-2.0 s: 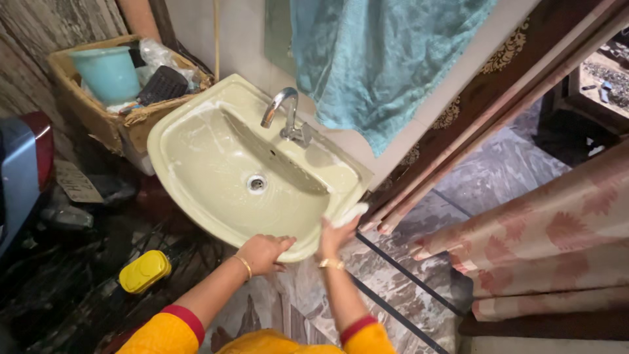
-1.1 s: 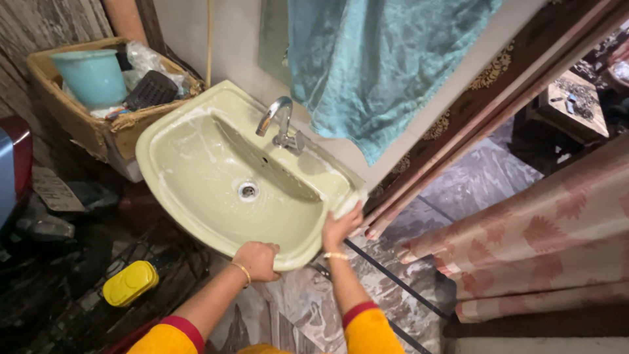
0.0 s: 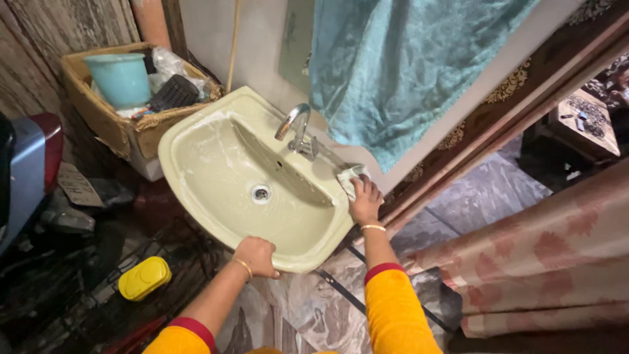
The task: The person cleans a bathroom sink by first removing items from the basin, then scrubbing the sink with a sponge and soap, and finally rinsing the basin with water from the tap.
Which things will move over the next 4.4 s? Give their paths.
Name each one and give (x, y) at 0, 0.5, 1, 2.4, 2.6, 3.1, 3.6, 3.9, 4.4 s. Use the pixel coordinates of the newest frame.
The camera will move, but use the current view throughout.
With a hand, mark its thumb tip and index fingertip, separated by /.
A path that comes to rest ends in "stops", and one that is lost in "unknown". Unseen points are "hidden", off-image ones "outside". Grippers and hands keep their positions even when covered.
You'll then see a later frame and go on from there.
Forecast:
pale green soapy sponge cloth: (351, 179) (310, 240) (351, 193) (362, 196) (362, 201) (338, 226) (335, 207) (271, 245) (160, 184)
left hand: (277, 276)/(267, 257) (276, 272)/(266, 255) (272, 271)/(268, 254) (286, 269)/(276, 252) (286, 269)/(277, 251) (280, 269)/(281, 248) (263, 263)/(272, 243) (229, 231)/(234, 222) (134, 265)/(142, 263)
right hand: (351, 200)/(352, 177) (306, 260)/(315, 237) (341, 215)/(352, 194) (347, 205)/(377, 194) (348, 207)/(378, 198) (318, 241)/(341, 223) (329, 223)/(334, 205) (282, 270)/(267, 255) (175, 213)/(159, 197)

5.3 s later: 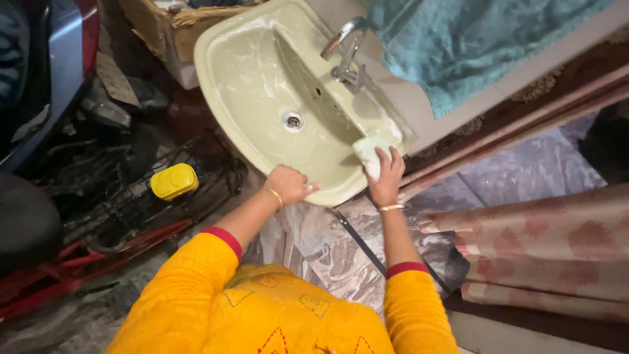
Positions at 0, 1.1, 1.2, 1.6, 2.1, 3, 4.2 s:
pale green soapy sponge cloth: (371, 152) (379, 146) (381, 141) (276, 172) (309, 123) (287, 164) (245, 51)
left hand: (316, 188)/(296, 191) (295, 184)/(287, 187) (295, 184)/(286, 187) (275, 149)/(266, 126) (269, 133)/(257, 110) (256, 107)/(242, 82) (248, 106)/(231, 75)
right hand: (369, 171)/(382, 150) (372, 171)/(380, 150) (370, 164)/(384, 143) (278, 178)/(277, 160) (314, 149)/(306, 135) (290, 169)/(281, 150) (242, 68)/(249, 40)

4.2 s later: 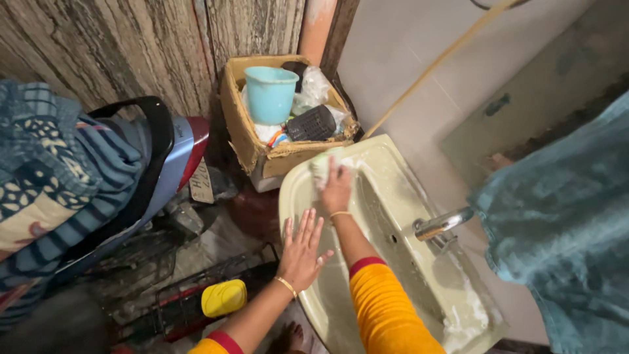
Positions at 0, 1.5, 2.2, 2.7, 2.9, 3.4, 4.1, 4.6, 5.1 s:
pale green soapy sponge cloth: (326, 168) (396, 203) (368, 166) (408, 259) (455, 257) (454, 206) (456, 206) (396, 221) (418, 178)
left hand: (330, 252)/(318, 217) (337, 269)/(328, 232) (345, 271)/(338, 234) (346, 276)/(339, 239) (345, 276)/(339, 239) (344, 275)/(337, 240) (346, 282)/(344, 245) (350, 276)/(344, 243) (353, 267)/(344, 233)
right hand: (320, 182)/(333, 159) (372, 206)/(392, 186) (357, 185)/(367, 156) (422, 283)/(408, 255) (450, 272)/(460, 252) (452, 204)/(453, 193) (451, 205)/(477, 199) (402, 236)/(402, 222) (405, 196)/(414, 180)

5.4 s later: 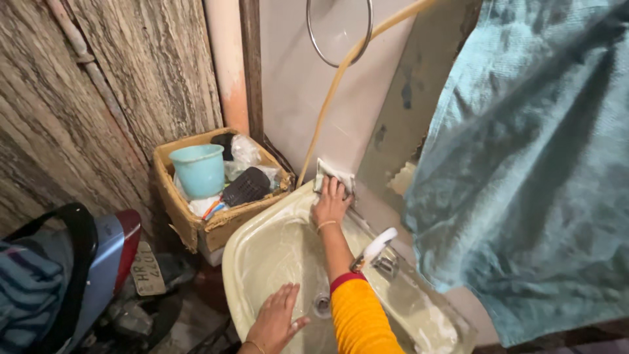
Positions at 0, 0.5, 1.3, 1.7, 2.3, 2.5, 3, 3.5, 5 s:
pale green soapy sponge cloth: (333, 177) (342, 237) (430, 305) (379, 225) (424, 304) (420, 299) (405, 302) (339, 247) (327, 241)
left hand: (307, 316)/(295, 282) (308, 323)/(297, 286) (313, 336)/(302, 297) (313, 335)/(301, 297) (316, 344)/(308, 302) (316, 345)/(309, 302) (320, 339)/(317, 299) (337, 328)/(331, 285) (303, 331)/(287, 295)
right hand: (321, 201)/(328, 177) (337, 251)/(334, 242) (421, 340)/(436, 308) (393, 252)/(393, 230) (409, 328)/(427, 306) (416, 318)/(430, 295) (396, 320)/(407, 296) (337, 263)/(334, 238) (332, 222)/(337, 226)

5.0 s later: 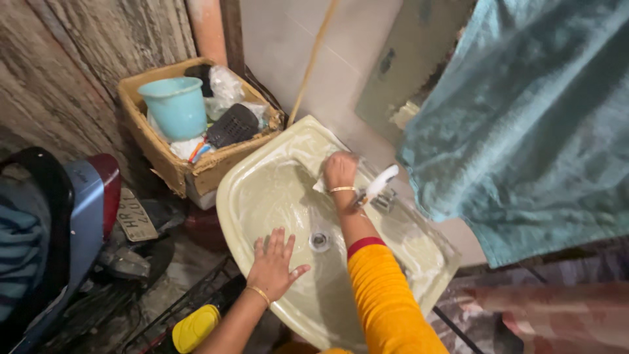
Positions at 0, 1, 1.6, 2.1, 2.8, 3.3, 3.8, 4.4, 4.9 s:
pale green soapy sponge cloth: (324, 181) (291, 283) (309, 265) (247, 172) (282, 208) (306, 233) (251, 205) (283, 271) (305, 229)
left hand: (307, 268)/(289, 236) (293, 254)/(265, 215) (291, 249)/(259, 217) (291, 247)/(257, 213) (290, 245)/(256, 216) (283, 242)/(250, 218) (271, 240)/(236, 219) (282, 238)/(252, 212) (285, 241)/(257, 212)
right hand: (330, 161)/(334, 165) (288, 279)/(279, 258) (300, 277)/(297, 250) (243, 190)/(246, 163) (264, 268)/(266, 237) (308, 252)/(308, 227) (249, 223)/(255, 195) (277, 275)/(273, 248) (308, 245)/(309, 221)

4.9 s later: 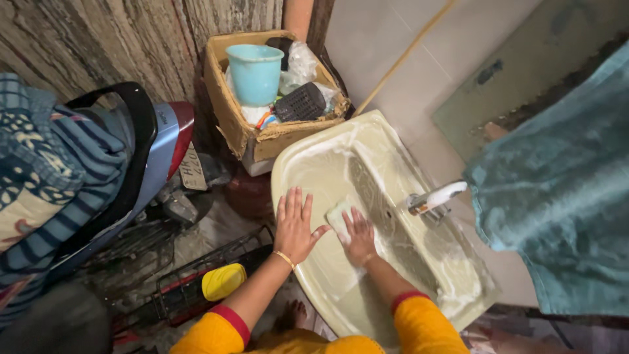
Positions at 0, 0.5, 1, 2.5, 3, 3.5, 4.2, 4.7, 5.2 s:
pale green soapy sponge cloth: (340, 219) (301, 176) (347, 237) (323, 271) (343, 200) (335, 225) (323, 264) (331, 160) (379, 270)
left hand: (330, 226)/(308, 192) (330, 231)/(309, 190) (333, 222)/(310, 190) (332, 227)/(309, 193) (331, 227)/(309, 192) (327, 229)/(308, 191) (336, 228)/(313, 189) (333, 224)/(309, 190) (299, 224)/(294, 195)
right hand: (340, 236)/(345, 213) (294, 203)/(309, 183) (343, 252)/(353, 236) (319, 274)/(323, 247) (343, 216)/(345, 191) (293, 224)/(300, 196) (325, 273)/(321, 245) (336, 172)/(332, 153) (385, 290)/(386, 278)

